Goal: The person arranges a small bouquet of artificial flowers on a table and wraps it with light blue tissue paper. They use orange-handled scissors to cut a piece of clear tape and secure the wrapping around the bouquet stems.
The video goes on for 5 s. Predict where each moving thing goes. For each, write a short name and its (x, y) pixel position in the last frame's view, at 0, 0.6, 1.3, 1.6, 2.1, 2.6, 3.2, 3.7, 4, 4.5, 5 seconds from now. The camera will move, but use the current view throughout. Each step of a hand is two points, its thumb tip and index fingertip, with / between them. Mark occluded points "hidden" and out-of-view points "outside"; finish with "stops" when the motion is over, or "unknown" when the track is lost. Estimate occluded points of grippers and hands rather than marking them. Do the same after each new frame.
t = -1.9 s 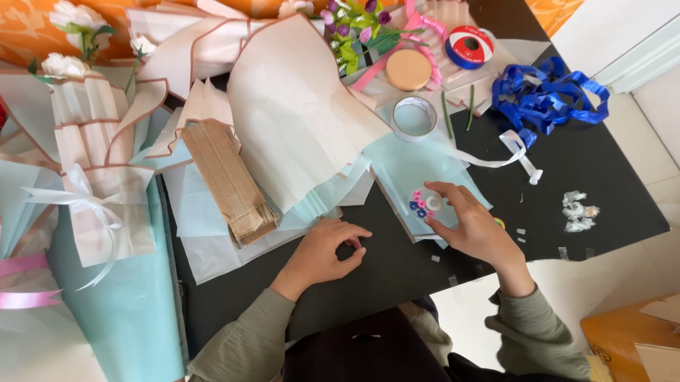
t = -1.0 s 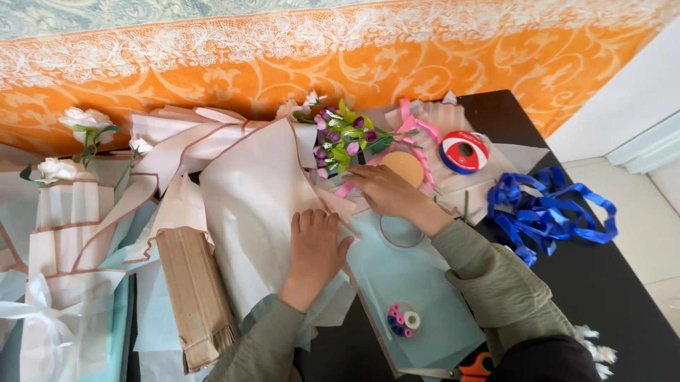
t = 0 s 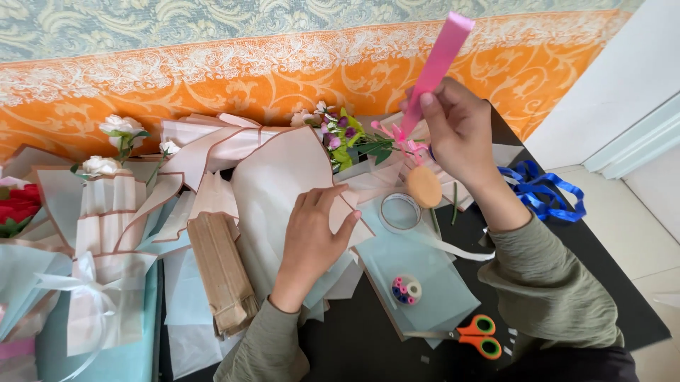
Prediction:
pink ribbon bow: (406, 136) (407, 265) (422, 269) (380, 209) (368, 202) stops
white ribbon: (462, 253) (462, 253) (462, 253) (462, 253) (462, 253) (462, 253) (462, 253) (462, 253) (476, 254) (636, 207) (616, 360)
small round container of colored pins: (406, 290) (406, 290) (406, 290) (406, 290) (406, 290) (426, 301) (570, 276) (549, 271) stops
left hand: (355, 213)/(345, 187) (395, 270)/(353, 203) (402, 276)/(406, 270) (365, 222)/(369, 213) (362, 220)/(332, 191) (413, 269)/(416, 253) (426, 325)/(430, 284) (424, 321)/(425, 282) (418, 325)/(416, 282) (409, 330)/(407, 300) (455, 356)/(437, 295)
right hand: (423, 89)/(407, 99) (663, 94)/(579, 89) (560, 131)/(572, 104) (491, 206)/(486, 190) (430, 252)/(423, 232) (433, 318)/(418, 284) (562, 290)/(574, 259) (521, 310)/(520, 283) (488, 263)/(488, 259) outside (656, 367)/(648, 359)

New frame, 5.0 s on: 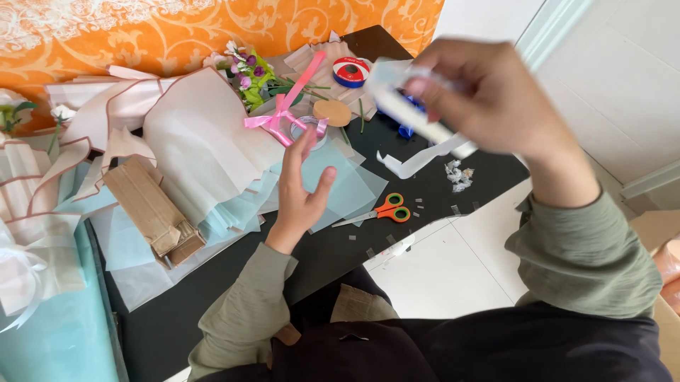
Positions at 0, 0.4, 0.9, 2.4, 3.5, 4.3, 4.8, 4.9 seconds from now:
white ribbon: (420, 122) (380, 82) outside (368, 113) stops
left hand: (331, 169)/(311, 131) (341, 140)/(343, 157) (355, 88)/(361, 82) (369, 289)/(362, 280) (375, 276)/(372, 276) (386, 291)/(388, 288) (353, 246)/(355, 229) (348, 245)/(349, 233)
right hand: (413, 91)/(412, 91) outside/(439, 9) outside/(435, 6) (374, 266)/(368, 258) (421, 232)/(420, 228) (417, 208)/(419, 209) (418, 200)/(420, 203) (420, 198)/(421, 201)

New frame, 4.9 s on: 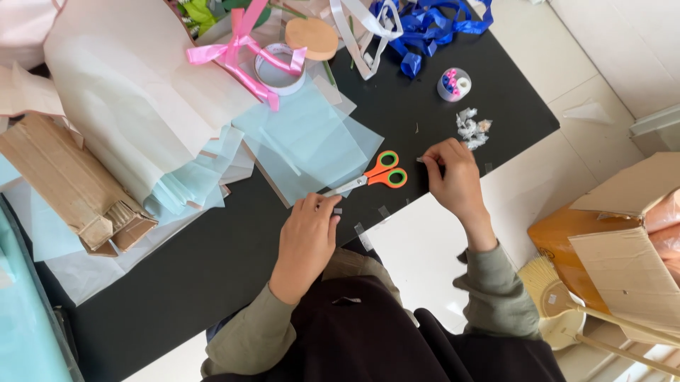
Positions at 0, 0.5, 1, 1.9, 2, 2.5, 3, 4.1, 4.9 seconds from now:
clump of white scraps: (473, 128) (473, 128) (473, 128) (473, 128) (473, 128) (463, 128) (461, 127) (400, 108) (400, 108)
tiny scrap of tape backing: (337, 211) (346, 213) (368, 219) (475, 125) (474, 125) hidden hidden hidden hidden
left hand: (337, 220)/(339, 204) (346, 213)/(349, 212) (364, 222)/(369, 215) (368, 207)/(363, 186) (367, 207)/(362, 186) (368, 206)/(363, 189) (370, 209)/(365, 193) (360, 250)/(359, 238) (368, 243)/(370, 240)
right hand: (426, 157)/(427, 161) (370, 217)/(367, 214) (364, 224)/(372, 210) (478, 126)/(477, 126) (480, 128)/(476, 128) (474, 132)/(481, 129) (470, 145)/(451, 114) (384, 238)/(382, 226) (400, 178)/(389, 177)

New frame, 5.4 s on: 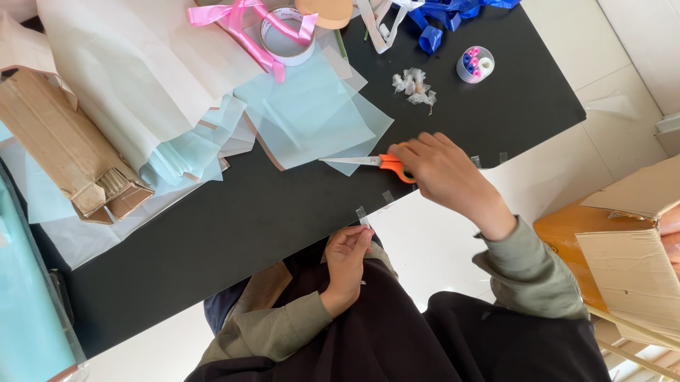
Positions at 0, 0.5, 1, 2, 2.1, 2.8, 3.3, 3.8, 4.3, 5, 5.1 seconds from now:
orange-handled scissors: (387, 162) (448, 245) (439, 225) (430, 210) (430, 209) (384, 147) (382, 154) stops
short strip of clear tape: (365, 223) (368, 225) (367, 225) (369, 228) (371, 232) (395, 252) (376, 231) (369, 242) (357, 257) (361, 263) (361, 263)
left hand: (369, 231)/(367, 227) (371, 232)/(359, 222) (371, 232)/(361, 223) (374, 230)/(364, 224) (377, 235)/(366, 228) (370, 258)/(389, 243) (343, 246)/(362, 217) (323, 282)/(330, 213) (324, 335)/(306, 234) (347, 303)/(301, 235) (349, 298)/(305, 232)
right hand: (411, 168)/(394, 154) (470, 258)/(450, 249) (460, 237)/(444, 233) (457, 213)/(432, 211) (458, 210)/(434, 210) (407, 148)/(387, 141) (415, 151)/(385, 145) (380, 241)/(371, 246) (363, 254)/(358, 258) (365, 269)/(368, 266) (364, 274)/(364, 265)

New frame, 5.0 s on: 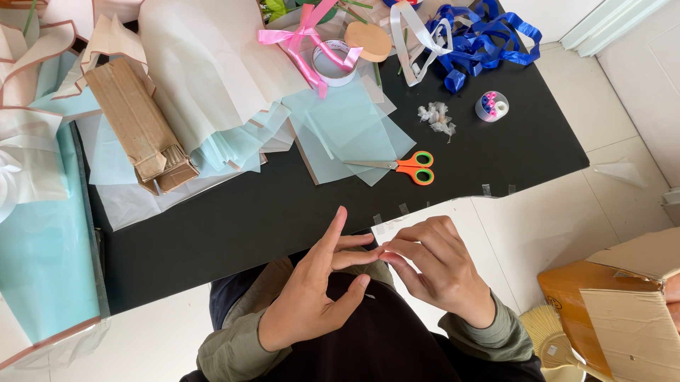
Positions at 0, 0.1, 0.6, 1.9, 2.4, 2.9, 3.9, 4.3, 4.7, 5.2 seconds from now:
short strip of clear tape: (381, 250) (381, 251) (370, 260) (372, 254) stops
left hand: (368, 278)/(340, 210) (370, 275)/(342, 209) (366, 262)/(324, 192) (371, 262)/(333, 207) (366, 260)/(328, 200) (367, 262)/(327, 197) (362, 251)/(308, 190) (365, 255)/(316, 191) (362, 255)/(319, 197) (364, 260)/(310, 194)
right hand: (386, 253)/(389, 250) (385, 257)/(386, 248) (391, 257)/(384, 244) (376, 256)/(377, 248) (370, 256)/(370, 251) (371, 257)/(371, 256) (368, 257)/(367, 246) (368, 252)/(370, 254) (366, 254)/(367, 249) (370, 253)/(371, 253)

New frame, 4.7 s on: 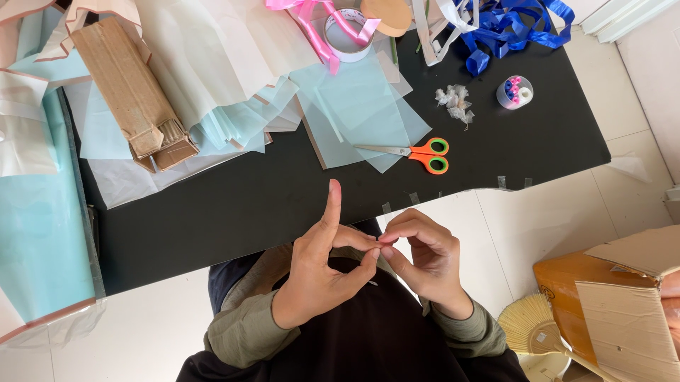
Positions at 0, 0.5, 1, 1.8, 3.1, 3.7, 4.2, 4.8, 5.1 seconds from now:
short strip of clear tape: (379, 244) (383, 247) (379, 252) (378, 266) (384, 228) (440, 237) (446, 203) (446, 196) (445, 195)
left hand: (377, 249)/(335, 186) (379, 254)/(325, 183) (378, 252)/(318, 174) (374, 264)/(325, 175) (371, 245)/(326, 193) (377, 217)/(369, 173) (427, 223)/(452, 208) (430, 206)/(462, 188) (430, 209)/(458, 186)
right hand: (380, 247)/(382, 243) (384, 247)/(386, 247) (385, 247)/(386, 250) (384, 258)/(389, 266) (389, 227)/(388, 229) (441, 228)/(440, 229) (449, 204)/(447, 203) (448, 195)/(446, 198) (446, 194)/(445, 197)

